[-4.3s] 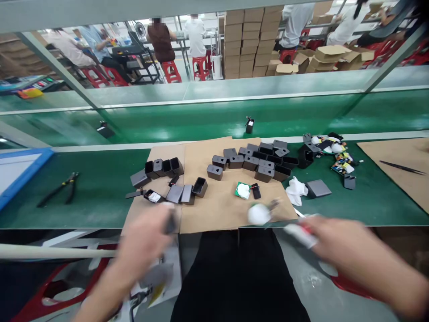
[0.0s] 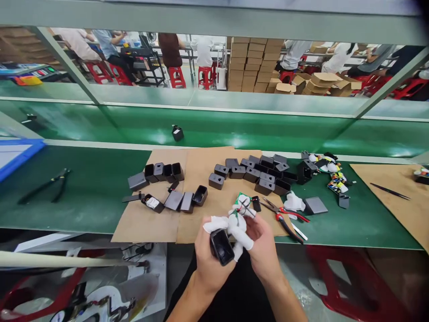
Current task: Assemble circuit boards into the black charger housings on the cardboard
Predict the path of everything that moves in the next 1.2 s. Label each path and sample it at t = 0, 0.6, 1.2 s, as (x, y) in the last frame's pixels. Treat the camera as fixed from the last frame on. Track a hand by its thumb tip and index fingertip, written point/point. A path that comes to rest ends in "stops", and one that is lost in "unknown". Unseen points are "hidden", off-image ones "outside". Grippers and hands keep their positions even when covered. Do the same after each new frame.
black charger housing: (222, 247) (229, 253) (228, 253)
green circuit board with black plug cap: (239, 217) (251, 265) (244, 260)
left hand: (236, 239)/(228, 228) (255, 269)/(235, 238) (255, 265)/(237, 239)
right hand: (230, 231)/(237, 209) (254, 317)/(253, 241) (238, 296)/(243, 243)

